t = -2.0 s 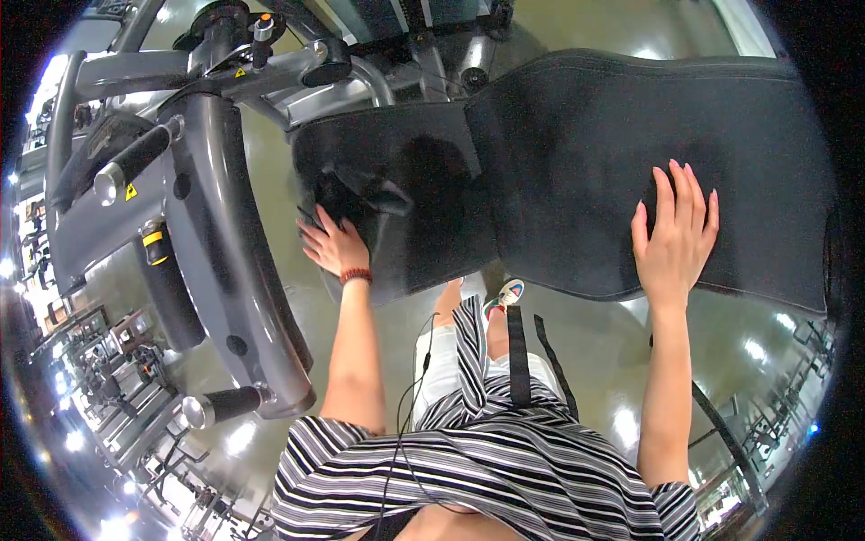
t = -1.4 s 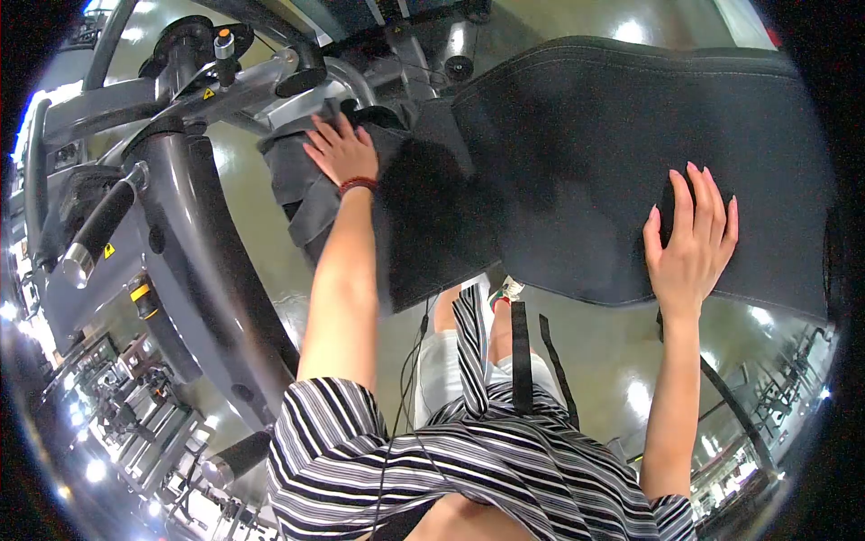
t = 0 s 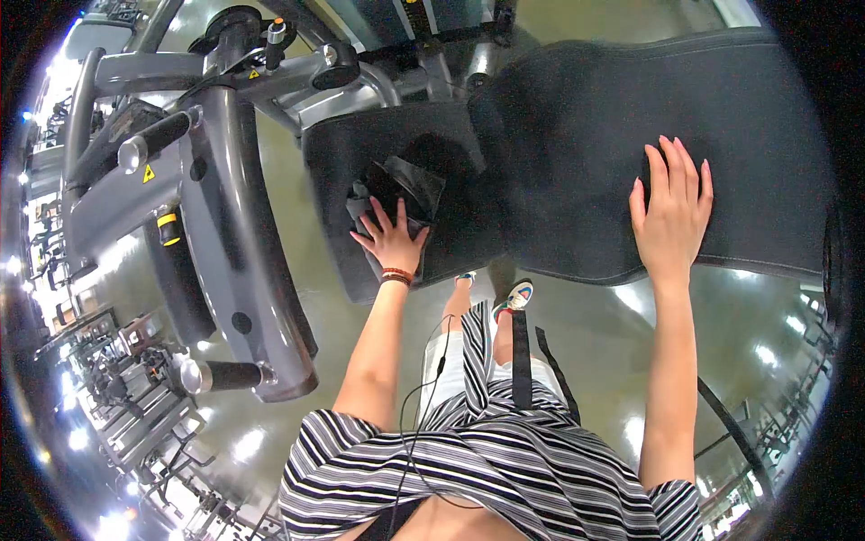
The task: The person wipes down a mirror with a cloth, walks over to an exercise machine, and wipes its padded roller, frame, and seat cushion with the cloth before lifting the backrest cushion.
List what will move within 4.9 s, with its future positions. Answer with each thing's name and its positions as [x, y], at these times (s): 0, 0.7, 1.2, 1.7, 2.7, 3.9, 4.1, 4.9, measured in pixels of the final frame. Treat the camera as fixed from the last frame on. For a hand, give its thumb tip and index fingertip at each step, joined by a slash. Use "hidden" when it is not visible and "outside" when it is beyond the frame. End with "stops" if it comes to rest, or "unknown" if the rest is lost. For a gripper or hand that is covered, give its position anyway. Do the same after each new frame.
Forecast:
dark gray cloth: [397, 199] [407, 129] [468, 200] [418, 193] [482, 187] [340, 264] [432, 196] hidden
left hand: [421, 226]/[400, 199] [430, 124]/[427, 100] [490, 225]/[493, 199] [434, 211]/[429, 186] [495, 188]/[490, 174] [322, 260]/[324, 262] [403, 206]/[416, 209] unknown
right hand: [645, 182]/[653, 148] [673, 193]/[680, 160] [667, 191]/[674, 156] unknown

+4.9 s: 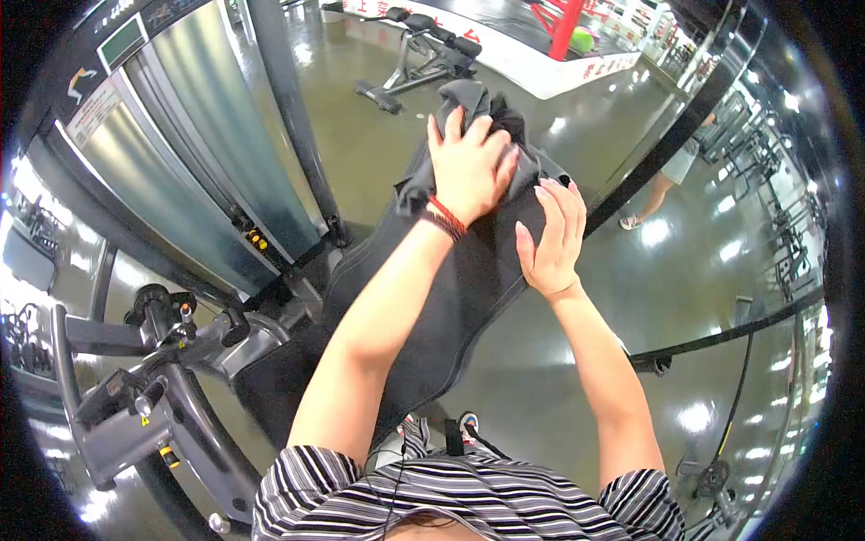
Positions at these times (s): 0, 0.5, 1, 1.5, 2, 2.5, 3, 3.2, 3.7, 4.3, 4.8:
dark gray cloth: [473, 146] [480, 164] [525, 239] [512, 238] [476, 173] [446, 155] [403, 194] [392, 215] [366, 252] [331, 303] [335, 331]
left hand: [512, 154]/[502, 138] [535, 155]/[522, 154] [547, 275]/[557, 247] [544, 268]/[535, 227] [512, 182]/[500, 137] [478, 150]/[457, 116] [391, 197]/[382, 201] [376, 215]/[375, 218] [353, 238]/[356, 242] [320, 293]/[323, 294] [332, 336]/[327, 338]
right hand: [519, 222]/[539, 189] [535, 221]/[575, 189] [571, 249]/[595, 208] [544, 244]/[548, 198] [498, 172]/[506, 129] [490, 179]/[495, 126] [487, 177]/[497, 124] [487, 176]/[495, 126] [485, 182]/[486, 136] [484, 180]/[476, 132] [484, 179]/[476, 131]

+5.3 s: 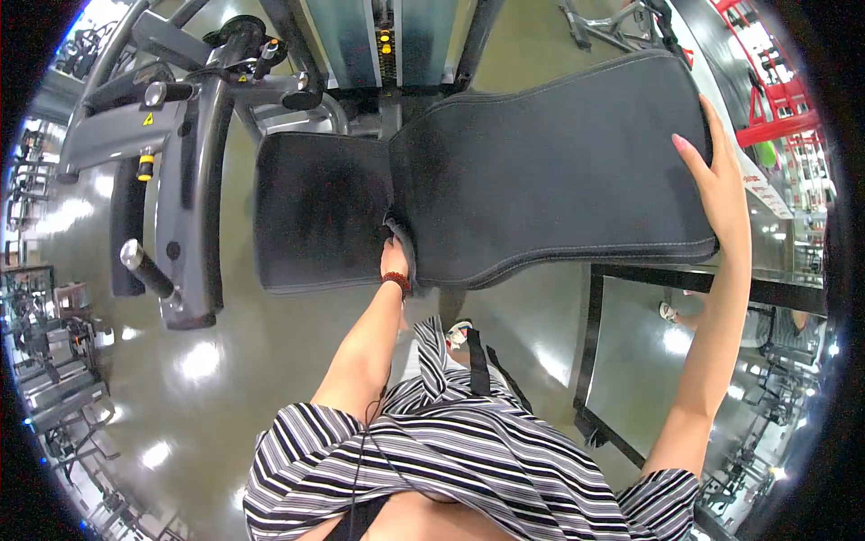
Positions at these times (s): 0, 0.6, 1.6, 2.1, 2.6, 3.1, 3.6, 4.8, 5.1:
dark gray cloth: [401, 241] [416, 256] [478, 146] [399, 184] [532, 122] [652, 88] [538, 93] [563, 107] [517, 144]
left hand: [395, 235]/[393, 239] [424, 259]/[417, 257] [498, 168]/[485, 137] [411, 181]/[402, 167] [555, 155]/[550, 115] [669, 111]/[684, 75] [544, 107]/[549, 66] [575, 139]/[575, 106] [537, 178]/[534, 148]
right hand: [682, 137]/[706, 98] [674, 138]/[698, 97] [679, 142]/[700, 96] [681, 134]/[702, 91] [695, 124]/[707, 100] [714, 123]/[730, 102] [707, 121]/[731, 103] stops

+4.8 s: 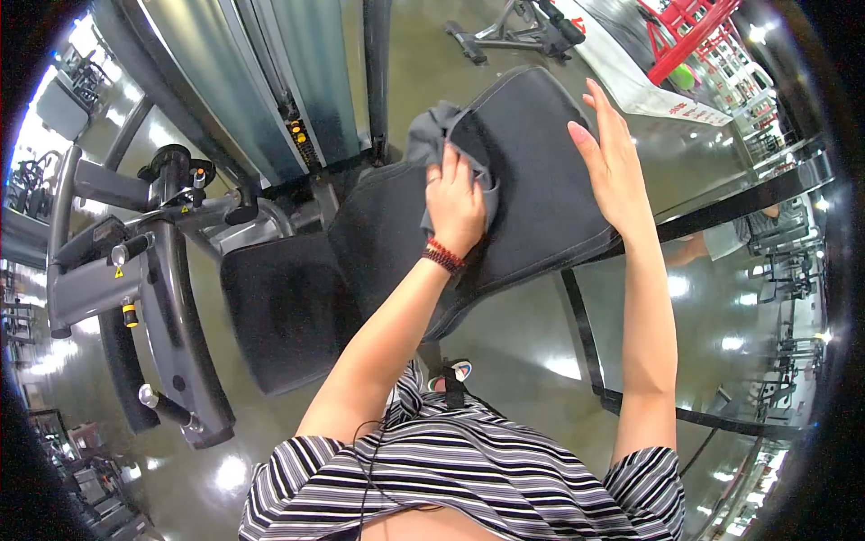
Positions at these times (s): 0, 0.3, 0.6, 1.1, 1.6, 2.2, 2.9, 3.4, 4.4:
dark gray cloth: [453, 160] [428, 205] [537, 193] [444, 213] [370, 287] [417, 189] [372, 299] [505, 189] [552, 107]
left hand: [472, 183]/[462, 154] [456, 227]/[444, 202] [570, 243]/[556, 211] [471, 262]/[461, 233] [385, 297]/[371, 279] [443, 216]/[432, 198] [379, 289]/[369, 283] [520, 221]/[523, 187] [557, 76]/[543, 70]
right hand: [571, 125]/[595, 86] [567, 127]/[590, 86] [572, 127]/[591, 86] [572, 126]/[586, 85] [575, 123]/[586, 83] [549, 149]/[556, 99] [562, 136]/[581, 96] [646, 226]/[657, 199] [624, 237]/[632, 210]

